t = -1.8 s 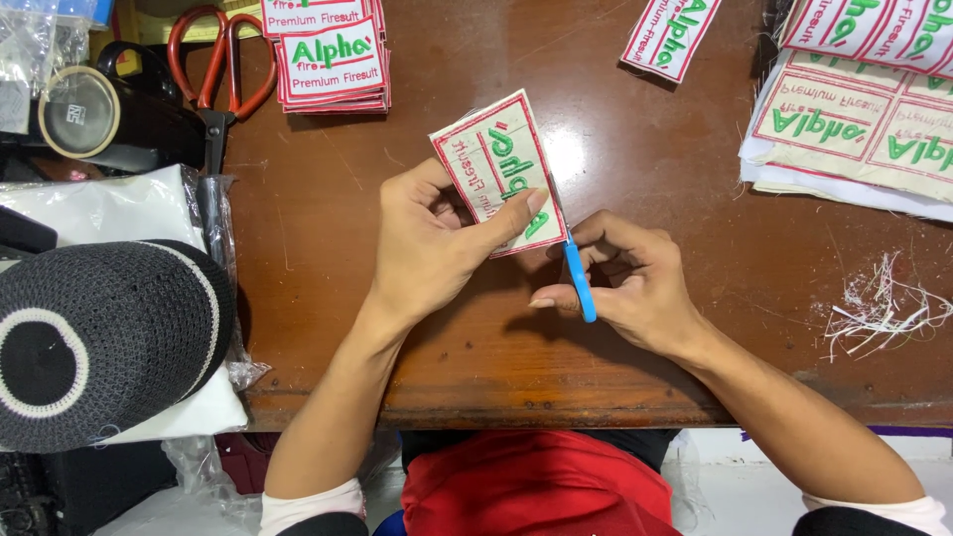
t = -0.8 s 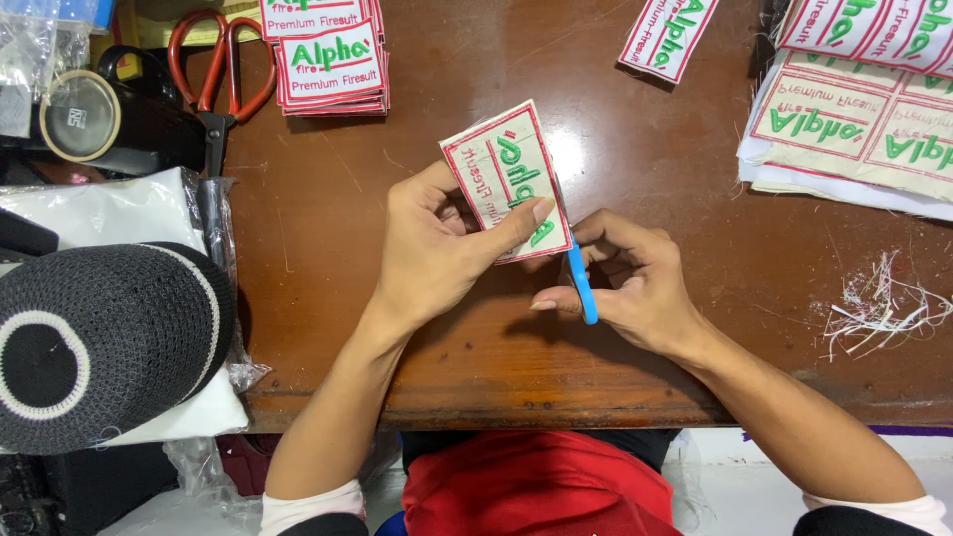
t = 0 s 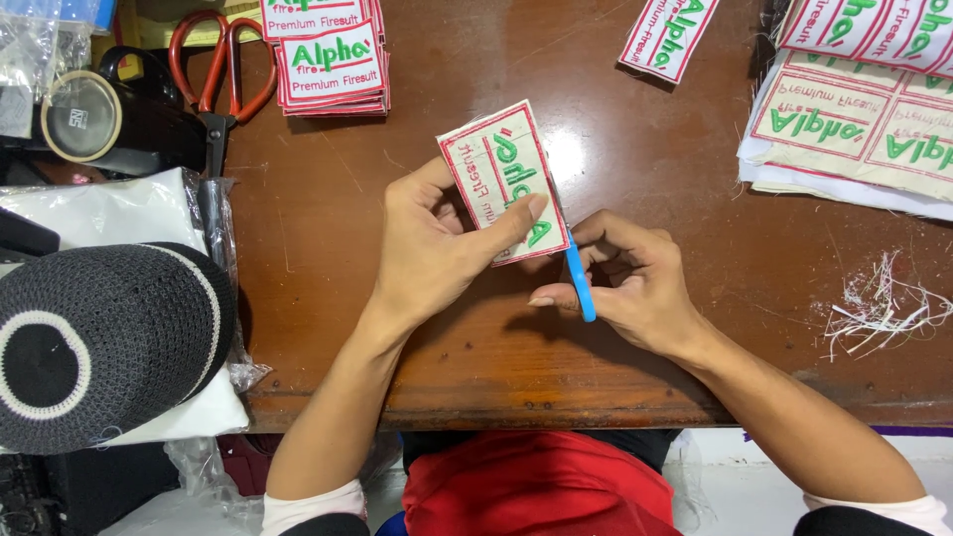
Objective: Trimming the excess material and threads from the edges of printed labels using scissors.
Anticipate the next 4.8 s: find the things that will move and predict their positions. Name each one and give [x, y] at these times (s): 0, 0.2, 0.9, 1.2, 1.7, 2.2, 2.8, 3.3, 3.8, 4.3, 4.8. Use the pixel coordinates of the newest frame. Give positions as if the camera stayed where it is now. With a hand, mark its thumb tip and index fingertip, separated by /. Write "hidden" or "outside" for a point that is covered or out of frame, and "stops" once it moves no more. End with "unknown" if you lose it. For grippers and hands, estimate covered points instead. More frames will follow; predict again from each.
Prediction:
red-bordered Alpha fabric label: [506, 182] [504, 182] [509, 188] [512, 192] [512, 192] [512, 200] [515, 204] [517, 203] [520, 208] [521, 210] [525, 215]
left hand: [538, 203]/[529, 177] [536, 198]/[527, 175] [541, 205]/[529, 182] [546, 206]/[531, 184] [546, 208]/[531, 183] [541, 200]/[527, 186] [543, 206]/[528, 186] [547, 205]/[529, 189] [552, 208]/[533, 185] stops

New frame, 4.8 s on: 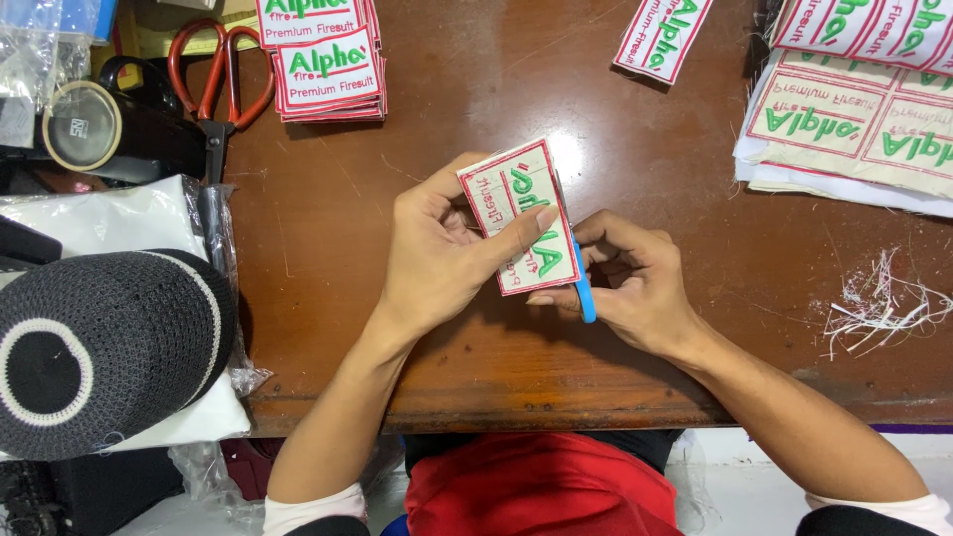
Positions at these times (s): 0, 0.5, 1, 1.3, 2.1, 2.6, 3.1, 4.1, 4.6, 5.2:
red-bordered Alpha fabric label: [520, 217] [519, 218] [517, 226] [518, 228] [521, 230] [522, 235] [523, 235] [523, 244] [527, 249] [529, 253]
left hand: [550, 216]/[530, 184] [550, 216]/[534, 187] [535, 196]/[529, 202] [537, 199]/[531, 208] [540, 200]/[531, 213] [542, 205]/[530, 218] [543, 206]/[534, 215] [538, 198]/[534, 201] [542, 202]/[537, 205] [546, 208]/[541, 211]
right hand: [537, 306]/[568, 261] [537, 304]/[570, 264] [532, 307]/[566, 266] [541, 300]/[563, 262] [542, 292]/[562, 262] stops

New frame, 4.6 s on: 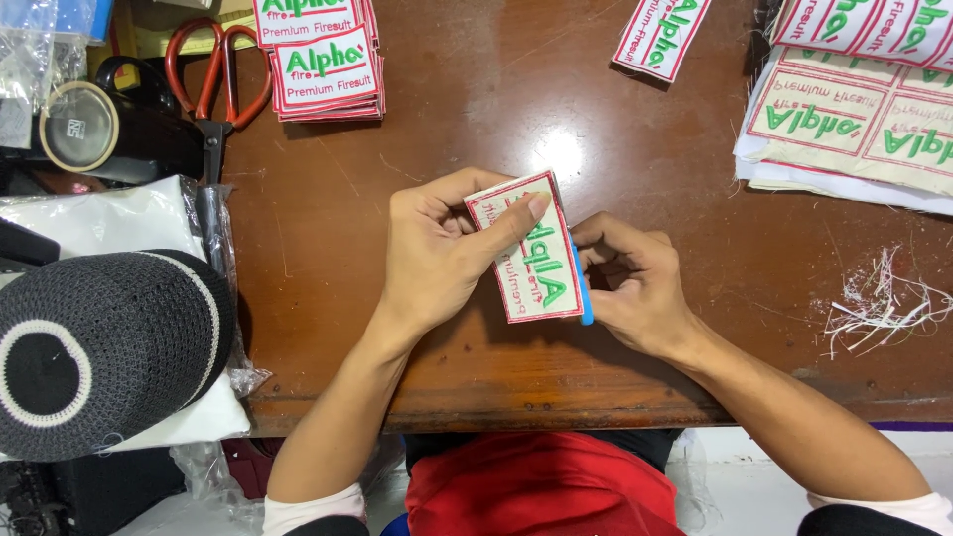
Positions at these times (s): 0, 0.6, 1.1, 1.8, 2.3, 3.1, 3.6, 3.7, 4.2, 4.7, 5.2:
red-bordered Alpha fabric label: [526, 249] [528, 253] [530, 251] [534, 257] [534, 260] [531, 258] [530, 264] stops
left hand: [540, 202]/[536, 205] [544, 208]/[540, 211] [544, 208]/[543, 210] [550, 214]/[550, 210] [554, 218]/[554, 208] [548, 206]/[548, 196] [547, 212]/[545, 205] stops

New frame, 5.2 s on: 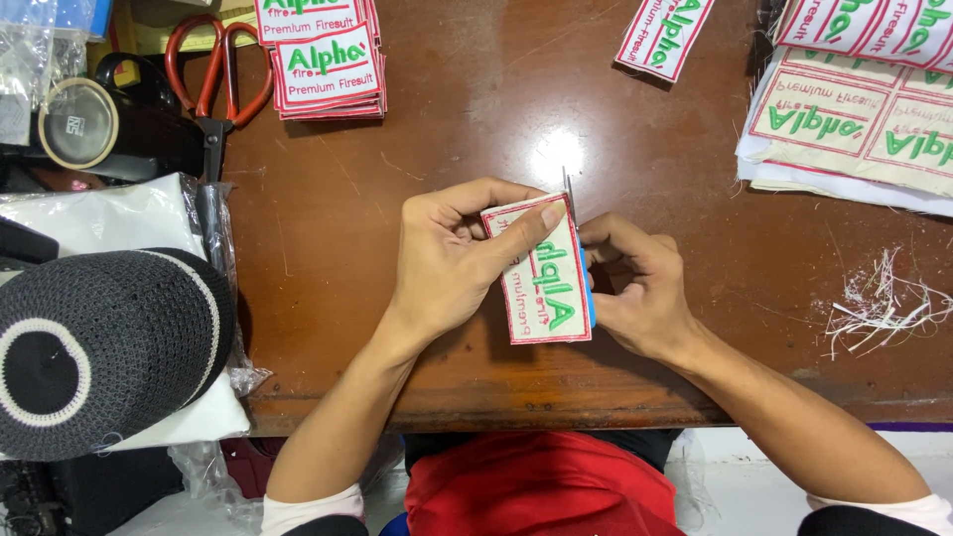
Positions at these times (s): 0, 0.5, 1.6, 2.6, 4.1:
red-bordered Alpha fabric label: [536, 270] [537, 271] [538, 273] [528, 259] [484, 167]
blue-handled scissors: [581, 258] [581, 258] [583, 254] [680, 167] [603, 231]
left hand: [555, 217]/[555, 207] [556, 219]/[556, 209] [559, 219]/[560, 214] [555, 232]/[561, 166] [550, 186]/[535, 170]
right hand: [547, 287]/[566, 257] [549, 285]/[568, 255] [557, 272]/[570, 260] [613, 192]/[645, 160] [557, 264]/[581, 213]

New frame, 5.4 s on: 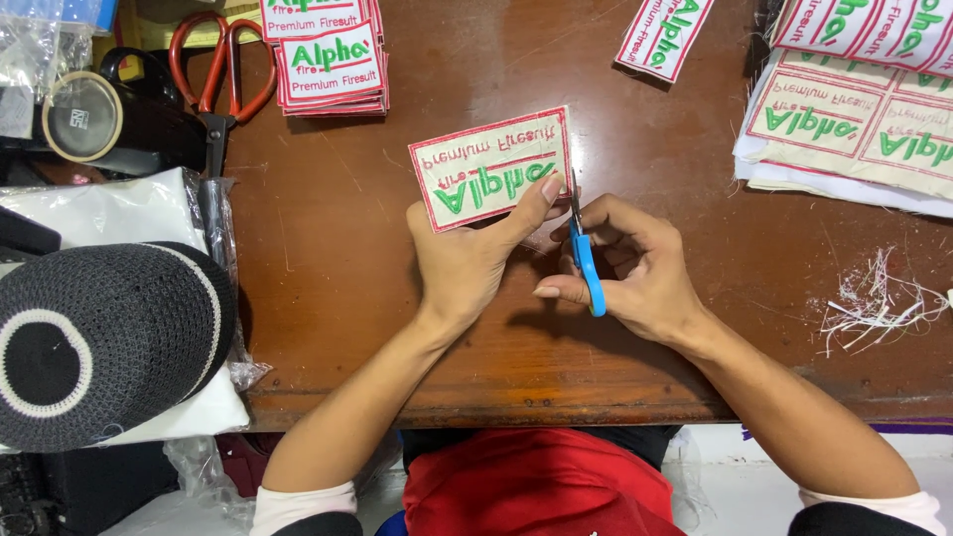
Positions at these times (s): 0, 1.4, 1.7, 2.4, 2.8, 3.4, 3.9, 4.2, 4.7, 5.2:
red-bordered Alpha fabric label: [494, 168] [494, 176] [496, 178] [500, 180] [504, 182] [500, 183] [502, 190] [502, 192] [508, 198] [512, 199]
left hand: [559, 186]/[531, 159] [565, 204]/[543, 163] [564, 206]/[540, 166] [575, 213]/[551, 173] [578, 213]/[557, 176] [567, 209]/[537, 162] [570, 205]/[542, 166] [569, 206]/[541, 170] [580, 214]/[555, 184] [584, 218]/[559, 189]

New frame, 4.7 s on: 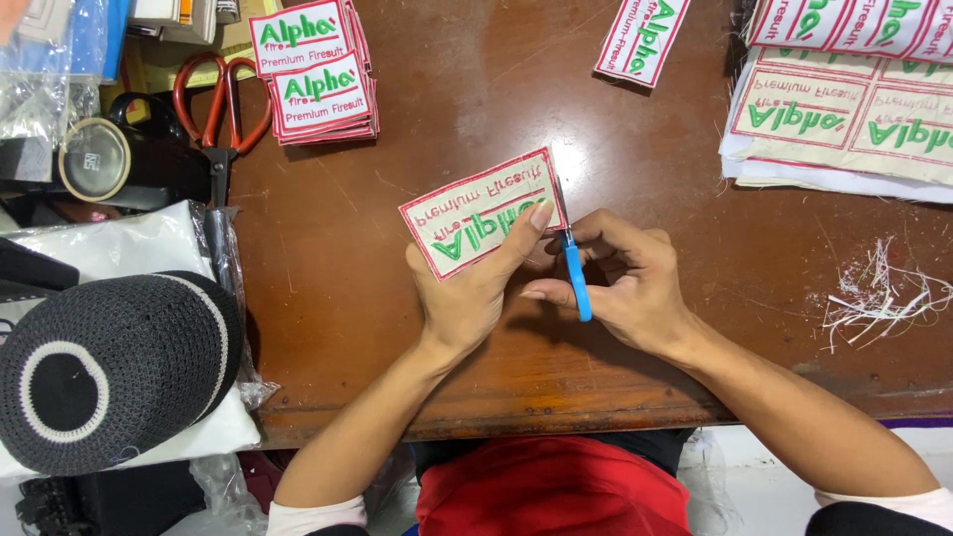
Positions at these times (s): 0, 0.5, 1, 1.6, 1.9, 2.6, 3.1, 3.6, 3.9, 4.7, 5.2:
red-bordered Alpha fabric label: [485, 213] [490, 214] [489, 214] [480, 222] [488, 231] [491, 232] [492, 231] [496, 234] [494, 235] [501, 239] [503, 240]
left hand: [556, 224]/[529, 197] [561, 228]/[534, 202] [558, 222]/[534, 201] [547, 218]/[525, 199] [555, 223]/[541, 219] [562, 226]/[547, 223] [564, 227]/[546, 224] [572, 223]/[556, 214] stops

